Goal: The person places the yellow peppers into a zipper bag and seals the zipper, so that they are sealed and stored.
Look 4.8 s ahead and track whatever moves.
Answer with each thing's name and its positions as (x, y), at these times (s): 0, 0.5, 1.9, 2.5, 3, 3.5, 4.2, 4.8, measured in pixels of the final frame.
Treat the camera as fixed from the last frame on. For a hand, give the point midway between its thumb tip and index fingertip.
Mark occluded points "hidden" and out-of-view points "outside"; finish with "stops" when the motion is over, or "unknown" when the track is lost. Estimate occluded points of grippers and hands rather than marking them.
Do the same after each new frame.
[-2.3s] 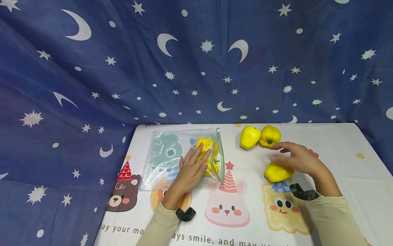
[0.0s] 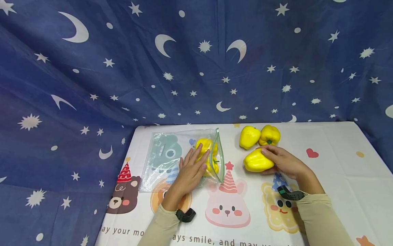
yellow bell pepper: (259, 161) (251, 158) (231, 160) (227, 161) (225, 161) (223, 162) (219, 163) (215, 164)
right hand: (258, 150) (250, 151) (236, 152) (237, 156) (236, 159) (233, 161) (229, 163) (223, 164)

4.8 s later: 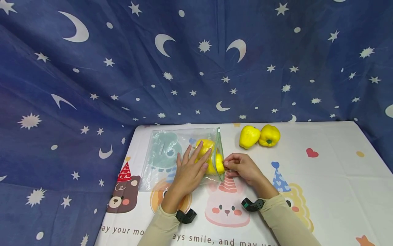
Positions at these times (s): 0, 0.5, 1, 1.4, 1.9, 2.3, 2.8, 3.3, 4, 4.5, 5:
yellow bell pepper: (214, 164) (208, 164) (204, 165) hidden hidden hidden hidden hidden hidden hidden hidden
right hand: (223, 164) (216, 165) (214, 165) (219, 164) (234, 157) (248, 145) (266, 135) (277, 131) stops

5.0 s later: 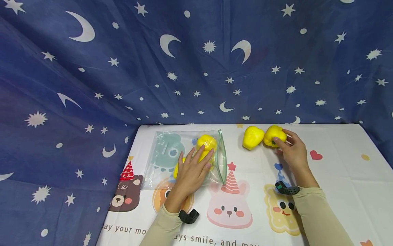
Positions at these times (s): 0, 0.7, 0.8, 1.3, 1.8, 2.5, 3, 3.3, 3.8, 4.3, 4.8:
yellow bell pepper: (274, 136) (277, 131) (276, 131) (264, 134) (254, 138) (241, 147) (234, 153) (233, 154) (230, 155) (230, 154) (229, 151)
right hand: (279, 132) (281, 128) (280, 127) (267, 130) (258, 133) (244, 142) (239, 147) (236, 149) (236, 150) (238, 149) (239, 153)

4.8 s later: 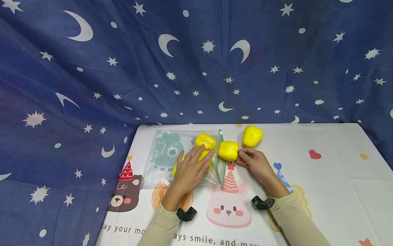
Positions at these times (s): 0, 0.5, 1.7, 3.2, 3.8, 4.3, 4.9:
yellow bell pepper: (228, 151) (227, 149) (217, 146) (211, 144) (208, 145) stops
right hand: (238, 152) (237, 151) (228, 148) (223, 145) (220, 146) (223, 147) (243, 141)

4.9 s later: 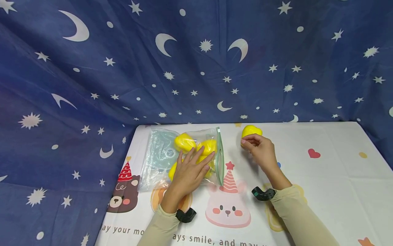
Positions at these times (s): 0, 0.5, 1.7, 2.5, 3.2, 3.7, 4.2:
yellow bell pepper: (252, 133) (250, 137) (253, 140) (252, 143) (253, 144) (246, 147) (237, 151)
right hand: (242, 140) (256, 134) (256, 139) (255, 140) (255, 140) (249, 142) (239, 148)

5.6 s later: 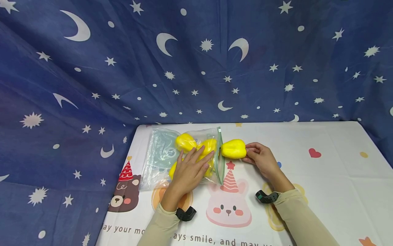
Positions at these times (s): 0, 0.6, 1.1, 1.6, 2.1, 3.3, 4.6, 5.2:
yellow bell pepper: (233, 149) (230, 148) (226, 146) (221, 147) (216, 146) (210, 146) stops
right hand: (244, 149) (240, 149) (235, 150) (232, 151) (226, 152) (223, 151) (233, 149) (235, 143)

